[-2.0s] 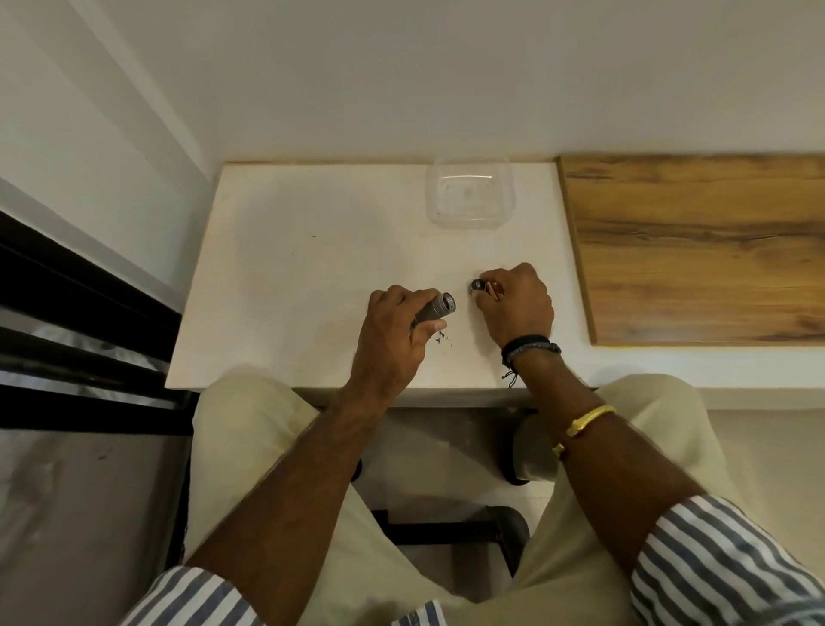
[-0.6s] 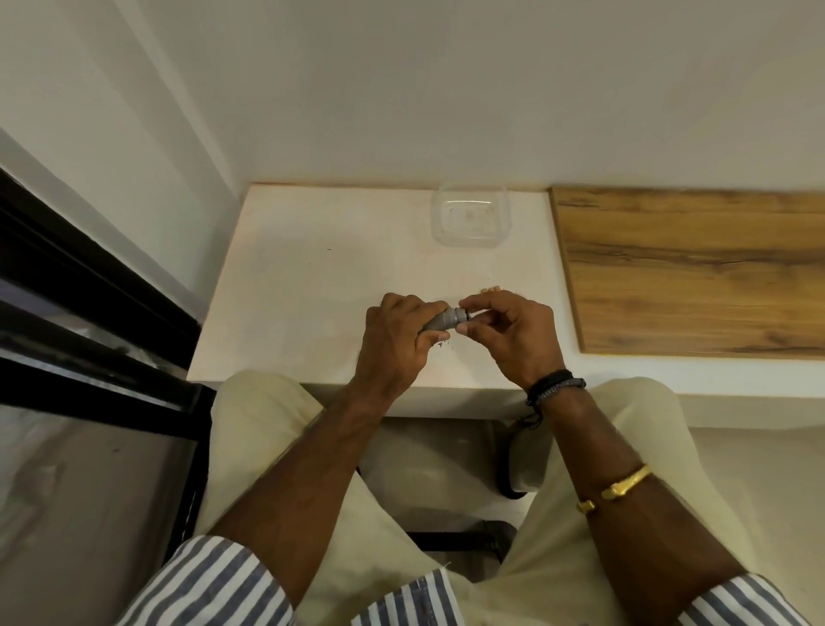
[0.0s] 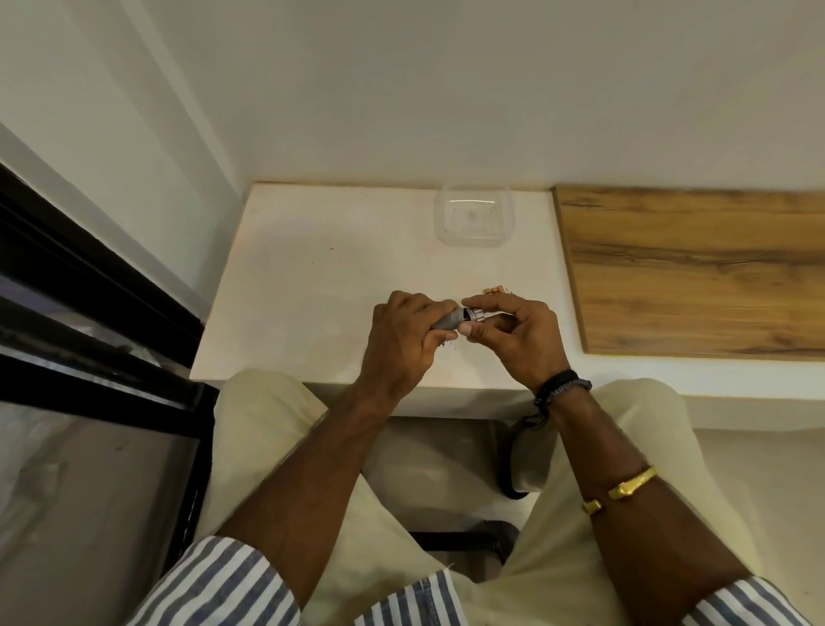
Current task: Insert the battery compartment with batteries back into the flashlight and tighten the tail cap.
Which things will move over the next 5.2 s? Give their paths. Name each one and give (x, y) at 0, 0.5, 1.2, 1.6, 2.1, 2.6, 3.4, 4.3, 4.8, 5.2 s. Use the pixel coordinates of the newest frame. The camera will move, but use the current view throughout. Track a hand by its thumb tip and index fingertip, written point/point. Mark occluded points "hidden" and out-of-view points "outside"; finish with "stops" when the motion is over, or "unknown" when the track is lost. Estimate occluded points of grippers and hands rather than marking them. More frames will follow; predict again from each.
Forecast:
right hand: (463, 326)/(466, 302) (468, 325)/(463, 300) (464, 319)/(464, 302) (462, 325)/(461, 305) (468, 304)/(471, 342) (469, 297)/(478, 303) (477, 293)/(477, 328) (470, 306)/(473, 315) (468, 306)/(472, 299) (468, 312)/(468, 302)

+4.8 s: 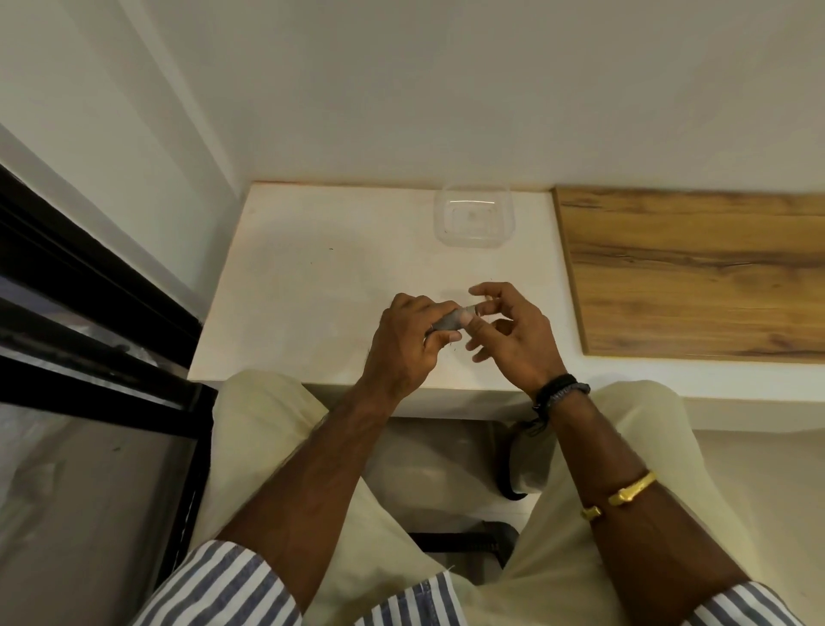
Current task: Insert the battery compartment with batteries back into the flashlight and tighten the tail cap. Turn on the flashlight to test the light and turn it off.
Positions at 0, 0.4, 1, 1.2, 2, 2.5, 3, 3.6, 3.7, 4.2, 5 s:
silver flashlight: (443, 323) (445, 322) (457, 314) (486, 312) (506, 303) (502, 302) (494, 292) (512, 277) (520, 275) (497, 296) (490, 298)
flashlight tail cap: (473, 311) (471, 313) (479, 298) (520, 297) (547, 296) (543, 294) (528, 283) (548, 271) (550, 270) (535, 285) (530, 294)
left hand: (454, 330)/(448, 305) (454, 328)/(451, 308) (479, 323)/(457, 287) (427, 283)/(434, 276) (341, 268)/(388, 268) (350, 265)/(394, 267) (341, 266)/(383, 267) (333, 267)/(375, 265) (333, 268)/(374, 265) (347, 264)/(394, 265) (344, 268)/(395, 267)
right hand: (468, 307)/(472, 300) (467, 314)/(467, 303) (491, 291)/(466, 297) (519, 287)/(502, 289) (545, 290)/(530, 288) (544, 287)/(525, 285) (483, 292)/(495, 269) (503, 273)/(518, 264) (510, 269)/(521, 262) (535, 277)/(511, 276) (526, 289)/(506, 283)

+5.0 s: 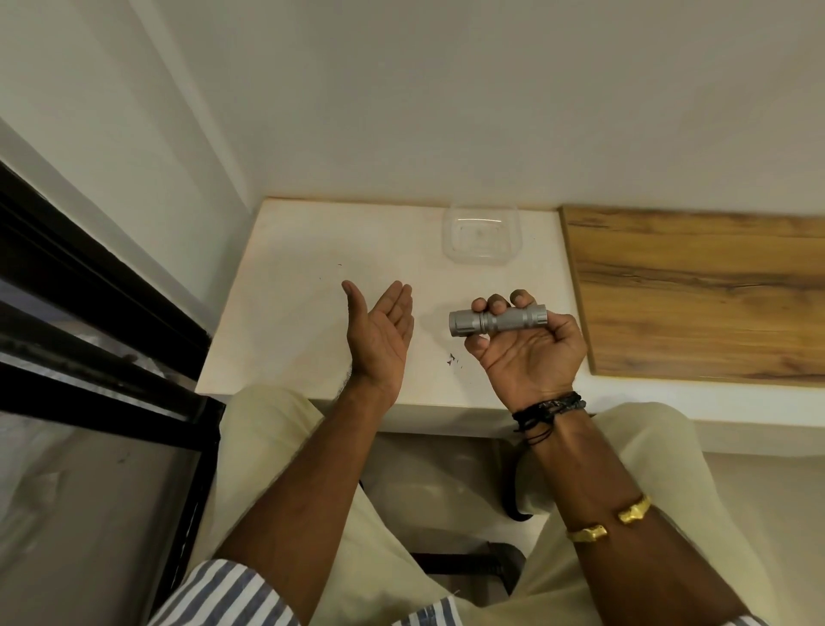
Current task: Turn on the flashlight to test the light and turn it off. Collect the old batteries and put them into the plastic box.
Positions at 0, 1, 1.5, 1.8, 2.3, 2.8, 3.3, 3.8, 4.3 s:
silver flashlight: (498, 319) (410, 220) (396, 197) stops
flashlight tail cap: (538, 315) (413, 203) (398, 181) stops
left hand: (352, 286)/(402, 284) (383, 232)/(394, 216) (373, 216)/(389, 193) (380, 215)/(393, 193) (415, 233)/(414, 226) (488, 311)/(476, 300) (489, 322)/(494, 315) (501, 323)/(493, 316) (491, 307)/(485, 306)
right hand: (534, 310)/(513, 304) (411, 232)/(415, 205) (396, 206)/(399, 185) (397, 209)/(401, 189) (443, 219)/(443, 212) (527, 315)/(523, 304) (510, 321)/(508, 310) (502, 320)/(503, 315) (496, 312)/(498, 303)

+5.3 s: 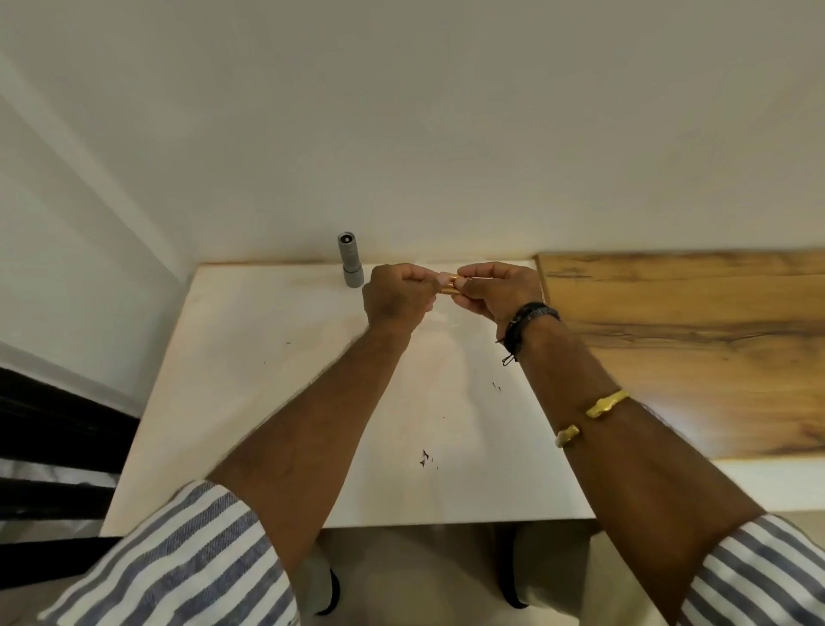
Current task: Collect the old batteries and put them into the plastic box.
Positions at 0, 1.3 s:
left hand: (442, 272)/(434, 277) (414, 300)/(409, 292)
right hand: (457, 287)/(461, 277) (494, 296)/(498, 280)

